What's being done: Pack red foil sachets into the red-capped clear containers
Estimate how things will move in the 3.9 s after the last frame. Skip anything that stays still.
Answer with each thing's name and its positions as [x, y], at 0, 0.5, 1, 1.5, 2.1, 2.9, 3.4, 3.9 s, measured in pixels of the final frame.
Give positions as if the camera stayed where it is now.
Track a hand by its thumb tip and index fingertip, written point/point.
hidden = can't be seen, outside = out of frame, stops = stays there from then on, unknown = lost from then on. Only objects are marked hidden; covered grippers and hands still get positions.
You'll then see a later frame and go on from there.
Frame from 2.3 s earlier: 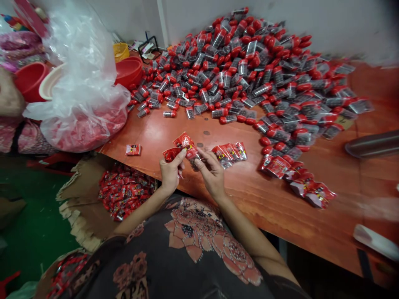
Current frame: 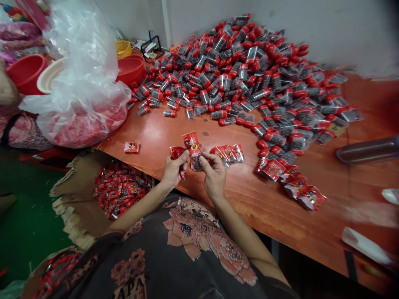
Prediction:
bunch of red foil sachets: [177, 154] [175, 153] [177, 148] [181, 150] [178, 152] [186, 160] [123, 179] [93, 172]
red-capped container with foil wrapper: [193, 149] [188, 150] [194, 154] [193, 149] [193, 153] [196, 163] [133, 176] hidden
bunch of foil-wrapped containers: [228, 154] [228, 154] [228, 154] [228, 154] [228, 154] [215, 158] [136, 170] hidden
left hand: [189, 150]/[185, 162] [190, 151]/[185, 161] [197, 154]/[192, 149] [199, 154]/[194, 158] [193, 152]/[187, 160] [194, 164]/[190, 156] [130, 176]/[131, 172] [103, 164]/[104, 162]
right hand: [201, 159]/[201, 155] [194, 163]/[196, 153] [191, 165]/[198, 148] [196, 162]/[199, 154] [196, 163]/[199, 151] [208, 167]/[215, 148] [139, 187]/[135, 169] [152, 167]/[146, 152]

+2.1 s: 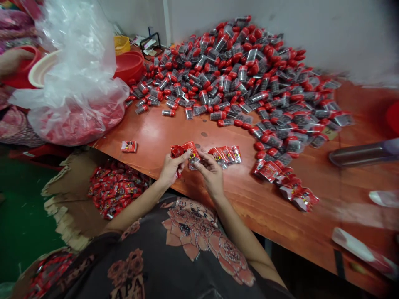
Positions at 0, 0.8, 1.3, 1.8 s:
bunch of red foil sachets: [177, 152] [185, 161] [120, 179] [88, 171]
red-capped container with foil wrapper: [192, 154] [194, 163] [130, 176] hidden
bunch of foil-wrapped containers: [226, 155] [214, 159] [133, 169] hidden
left hand: [192, 153]/[185, 161] [192, 164]/[189, 156] [127, 176]/[128, 172] [99, 163]/[100, 160]
right hand: [195, 163]/[198, 152] [206, 167]/[213, 149] [136, 187]/[132, 169] [150, 167]/[144, 151]

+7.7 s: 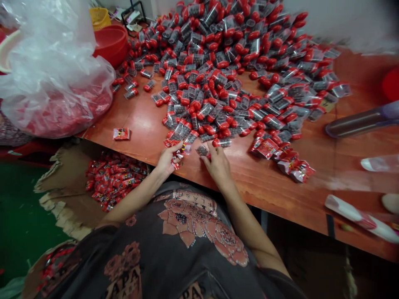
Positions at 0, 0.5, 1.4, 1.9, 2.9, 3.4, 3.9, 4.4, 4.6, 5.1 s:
red-capped clear container: [203, 152] [205, 157] [202, 150] [202, 153] [198, 148] [193, 148] [196, 144] [194, 146] [195, 146] [193, 151]
left hand: [183, 142]/[181, 147] [180, 139]/[178, 145] [187, 139]/[185, 142] [189, 140]/[184, 144] [201, 155]/[194, 153] [199, 152]/[192, 151] [203, 156]/[194, 155] [198, 152]/[189, 156] [199, 152]/[190, 155] [200, 153]/[193, 140]
right hand: [204, 155]/[205, 142] [206, 157]/[197, 153] [204, 155]/[204, 144] [205, 159]/[203, 148] [206, 157]/[204, 150] [201, 159]/[203, 147] [202, 159]/[203, 150] [202, 160]/[203, 152] [202, 160]/[203, 152] [199, 164]/[200, 154]

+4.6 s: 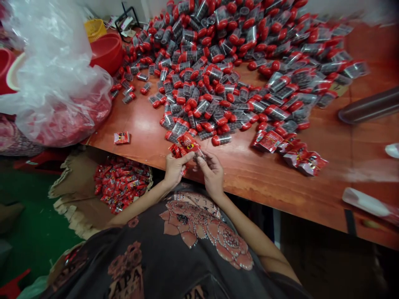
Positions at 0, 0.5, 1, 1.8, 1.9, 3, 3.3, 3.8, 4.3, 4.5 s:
bunch of red foil sachets: [176, 152] [175, 149] [175, 149] [180, 153] [180, 153] [181, 152] [182, 156] [187, 157] [182, 159] [183, 157]
red-capped clear container: [191, 145] [189, 150] [188, 149] [197, 148] [197, 148] [197, 149] [204, 152] [199, 153] [222, 156] [222, 156]
left hand: [194, 151]/[186, 155] [195, 152]/[188, 139] [195, 153]/[188, 137] [197, 154]/[192, 144] [197, 154]/[191, 144] [200, 153]/[195, 147] [194, 149]/[194, 148] [203, 156]/[197, 158] [190, 145]/[191, 151] [192, 149]/[190, 154]
right hand: [199, 159]/[200, 150] [196, 164]/[197, 153] [196, 165]/[196, 154] [200, 161]/[204, 148] [200, 162]/[202, 150] [200, 163]/[203, 151] [209, 160]/[212, 157] [203, 162]/[204, 155] [198, 165]/[197, 158] [191, 158]/[189, 151]

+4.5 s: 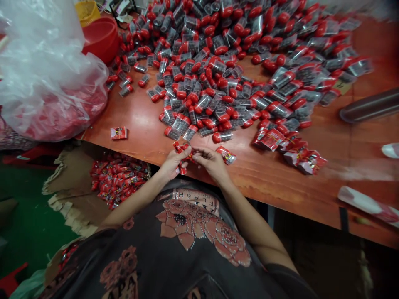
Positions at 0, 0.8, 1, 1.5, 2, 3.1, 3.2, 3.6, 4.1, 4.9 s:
bunch of red foil sachets: [183, 154] [183, 150] [185, 151] [173, 150] [175, 150] [175, 149] [175, 149] [176, 153] [178, 154] [172, 149]
red-capped clear container: [223, 136] [223, 136] [223, 136] [220, 133] [199, 149] [194, 153] [194, 152] [192, 148] [192, 148] [194, 152]
left hand: [193, 146]/[191, 151] [191, 148]/[189, 150] [192, 146]/[190, 147] [181, 138]/[180, 144] [182, 140]/[182, 141] [190, 146]/[185, 146] [192, 150]/[187, 146] [195, 155]/[190, 148] [196, 155]/[193, 148] [186, 148]/[182, 146]
right hand: [192, 156]/[189, 148] [200, 150]/[192, 143] [212, 144]/[202, 139] [221, 138]/[215, 131] [199, 153]/[195, 143] [197, 157]/[198, 151] [197, 158]/[197, 151] [197, 159]/[198, 145] [199, 159]/[201, 145] [200, 159]/[198, 148]

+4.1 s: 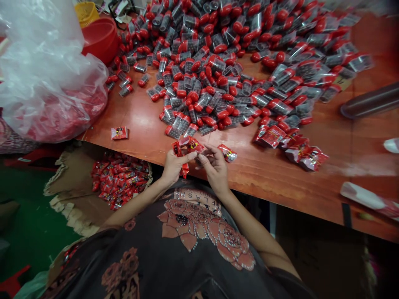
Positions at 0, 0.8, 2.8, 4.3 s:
bunch of red foil sachets: [180, 152] [173, 147] hidden [164, 145]
red-capped clear container: [194, 146] [195, 150] [194, 154] [226, 153]
left hand: [197, 153]/[194, 146] [188, 146]/[183, 144] unknown
right hand: [200, 157]/[202, 143] [202, 157]/[199, 146] [186, 162]/[189, 148] [187, 150]/[189, 136]

